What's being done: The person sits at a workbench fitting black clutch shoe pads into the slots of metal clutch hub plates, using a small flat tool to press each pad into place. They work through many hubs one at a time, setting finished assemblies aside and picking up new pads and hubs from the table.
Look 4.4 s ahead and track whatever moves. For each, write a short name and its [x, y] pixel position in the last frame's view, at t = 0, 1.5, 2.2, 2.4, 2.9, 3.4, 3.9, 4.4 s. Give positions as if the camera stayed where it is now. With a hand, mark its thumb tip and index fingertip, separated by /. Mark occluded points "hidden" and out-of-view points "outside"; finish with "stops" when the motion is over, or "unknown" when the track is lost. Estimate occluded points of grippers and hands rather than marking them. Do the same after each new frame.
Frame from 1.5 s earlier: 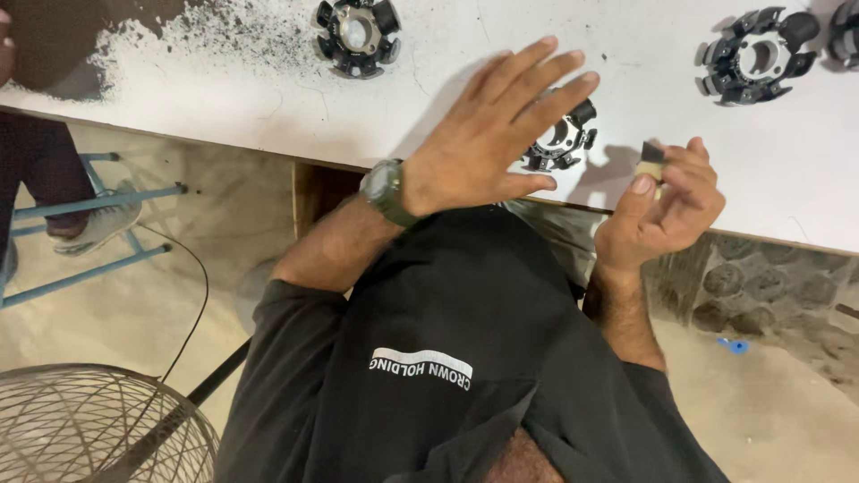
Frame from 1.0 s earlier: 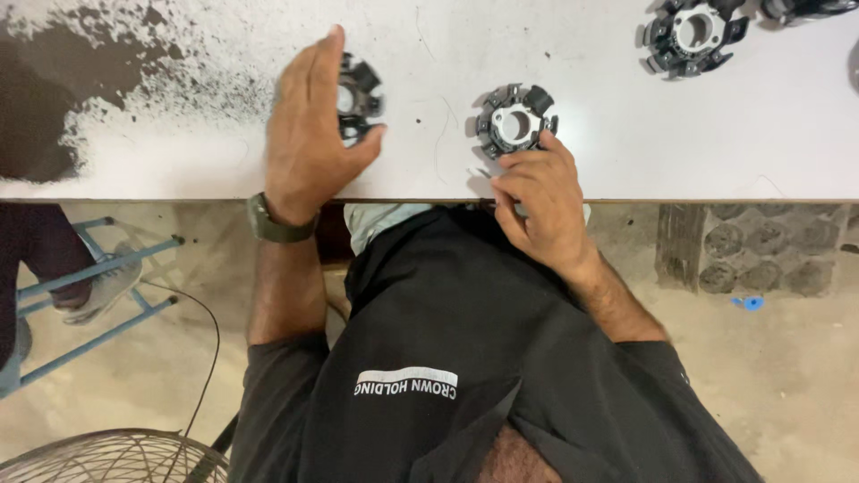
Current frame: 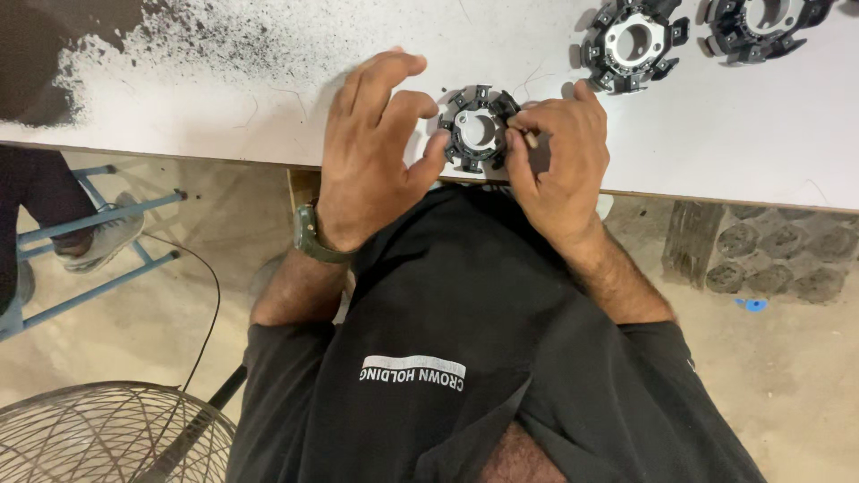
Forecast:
small flat blade with taped handle: [522, 131] [523, 150] [522, 147] [528, 144] [528, 129] [527, 145] [513, 155] [503, 151]
left hand: [440, 137]/[430, 121] [492, 130]/[483, 122] [491, 130]/[482, 125] [481, 122]/[472, 111] [474, 110]/[477, 90] [475, 128]/[480, 106] [465, 135]/[466, 121] [463, 141]/[460, 127]
right hand: [516, 133]/[525, 120] [513, 145]/[524, 136] [514, 146]/[518, 134] [520, 140]/[529, 130] [520, 126]/[528, 115] [519, 138]/[527, 134] [505, 146]/[512, 143] [498, 146]/[501, 142]

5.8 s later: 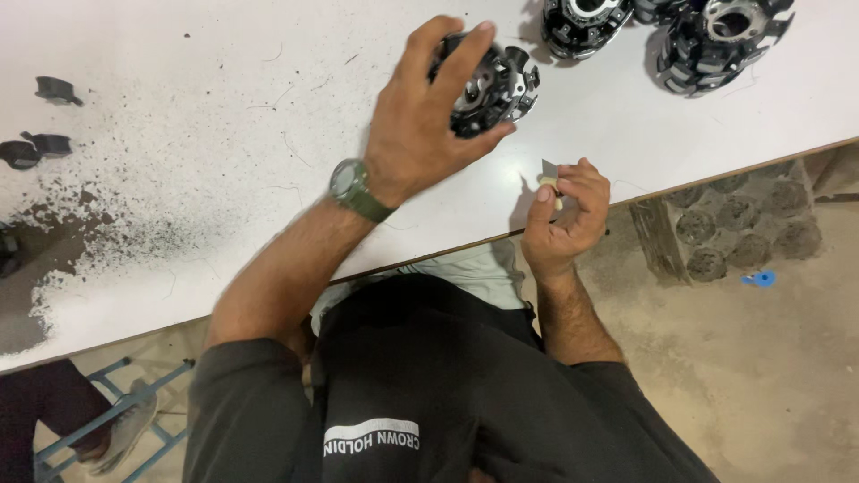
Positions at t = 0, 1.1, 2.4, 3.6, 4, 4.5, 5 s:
small flat blade with taped handle: [549, 181] [551, 130] [352, 270] [422, 200] [465, 189] [410, 225] [411, 241]
black and silver clutch hub: hidden outside hidden [243, 189] [361, 233] [366, 229] [368, 234]
left hand: [502, 137]/[482, 37] [345, 114]/[328, 44] unknown
right hand: [547, 186]/[558, 182] [539, 148]/[551, 134] [354, 270]/[352, 270] [425, 212]/[439, 193] [464, 202]/[486, 183] [414, 231]/[417, 216] [406, 239]/[402, 231]

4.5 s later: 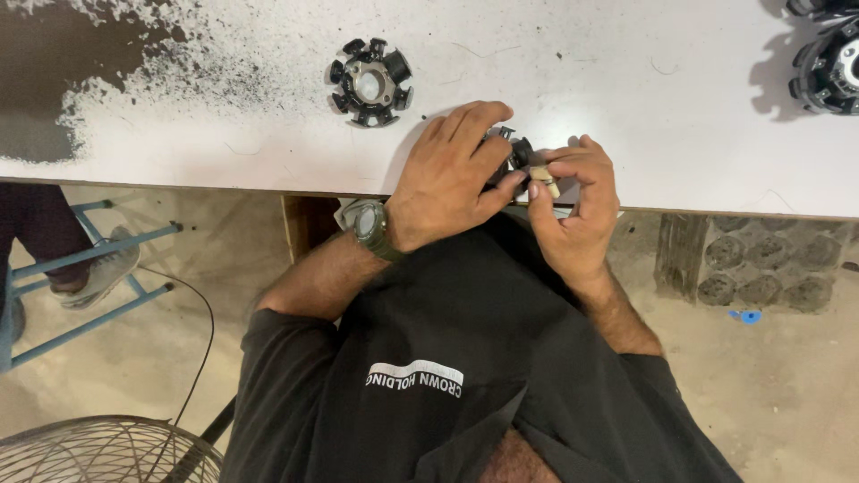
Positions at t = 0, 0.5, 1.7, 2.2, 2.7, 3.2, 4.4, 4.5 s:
small flat blade with taped handle: [540, 174] [533, 191] [531, 192] [542, 185] [536, 179] [529, 193] [502, 178] [506, 175]
left hand: [514, 179]/[505, 152] [497, 174]/[495, 157] [496, 171]/[486, 168] [481, 154]/[470, 140] [482, 158]/[481, 146] [485, 163]/[486, 149] [477, 166]/[472, 157] [471, 172]/[466, 162]
right hand: [536, 181]/[556, 168] [523, 187]/[534, 179] [521, 184]/[528, 179] [534, 180]/[548, 175] [526, 173]/[535, 167] [517, 184]/[526, 180] [507, 176]/[507, 171] [511, 173]/[512, 167]

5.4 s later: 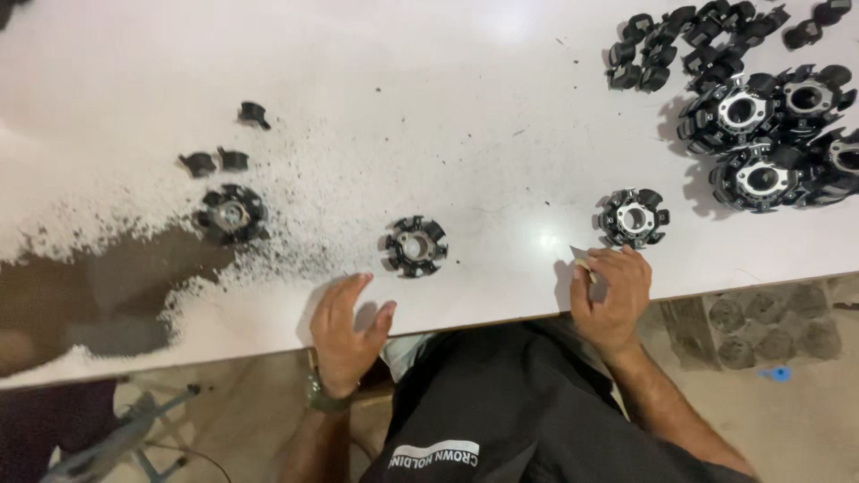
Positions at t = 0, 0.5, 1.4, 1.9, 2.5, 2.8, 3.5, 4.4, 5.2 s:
small flat blade with taped handle: [584, 262] [576, 257] [561, 259] [560, 255] [638, 280] [686, 240] [675, 229] [495, 265] [496, 267]
left hand: [391, 301]/[363, 277] [369, 313]/[364, 298] [358, 288]/[349, 282] [352, 293]/[342, 284] [369, 305]/[341, 279] [388, 305]/[361, 273] [381, 267]/[360, 251] [490, 304]/[488, 279] [487, 303]/[483, 282]
right hand: [582, 271]/[594, 265] [584, 268]/[590, 262] [558, 279]/[567, 267] [547, 280]/[555, 265] [613, 311]/[630, 281] [634, 279]/[675, 244] [641, 252]/[669, 237] [495, 288]/[502, 273] [655, 176]/[705, 135]

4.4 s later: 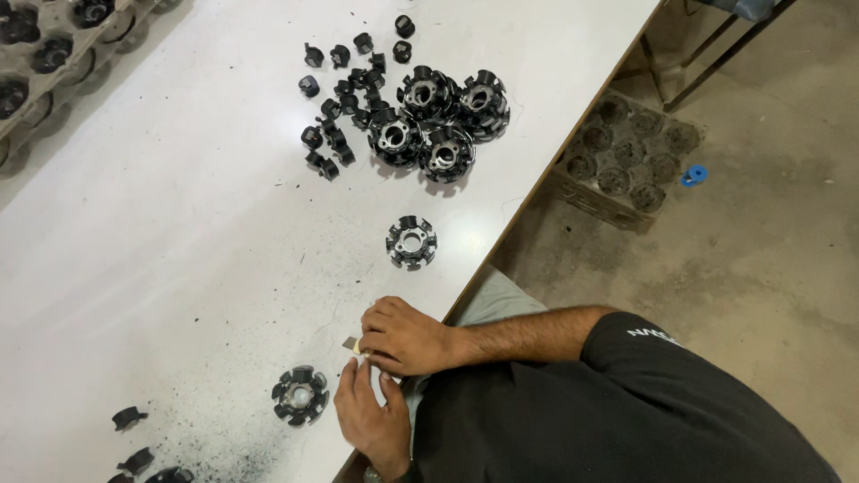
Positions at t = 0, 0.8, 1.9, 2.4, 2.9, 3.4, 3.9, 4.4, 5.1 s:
bunch of stacked clutch hubs: [438, 123] [438, 123] [450, 111] [513, 13] hidden hidden hidden hidden hidden
left hand: [382, 373]/[362, 360] [387, 370]/[369, 361] [379, 372]/[366, 364] [389, 389]/[369, 382] [388, 367]/[369, 364] [390, 368]/[367, 363] [381, 374]/[350, 373] [370, 359]/[341, 358] [383, 355]/[353, 356]
right hand: [372, 362]/[366, 348] [379, 209]/[374, 166] [410, 159]/[405, 105] [460, 53]/outside [406, 83]/[401, 42] [247, 151]/[237, 128] unknown

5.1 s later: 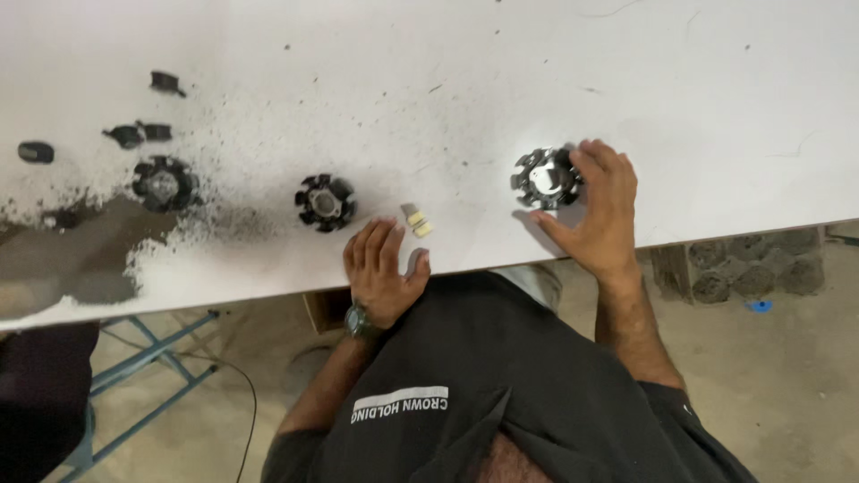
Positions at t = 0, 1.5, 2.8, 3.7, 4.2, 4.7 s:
small flat blade with taped handle: [416, 220] [459, 225] [461, 237] [461, 236] [459, 239] [471, 232]
black and silver clutch hub: [546, 178] [563, 161] stops
black and silver clutch hub: [325, 203] [433, 215] [434, 222] stops
left hand: [424, 247]/[401, 228] [437, 232]/[431, 213] [433, 229]/[428, 219] [434, 227]/[427, 224] [434, 226]/[428, 223] [422, 231]/[413, 216]
right hand: [542, 211]/[579, 159] [463, 231]/[469, 222] [458, 234]/[458, 228] [457, 235]/[459, 228] [457, 236]/[452, 230] [468, 232]/[470, 225]

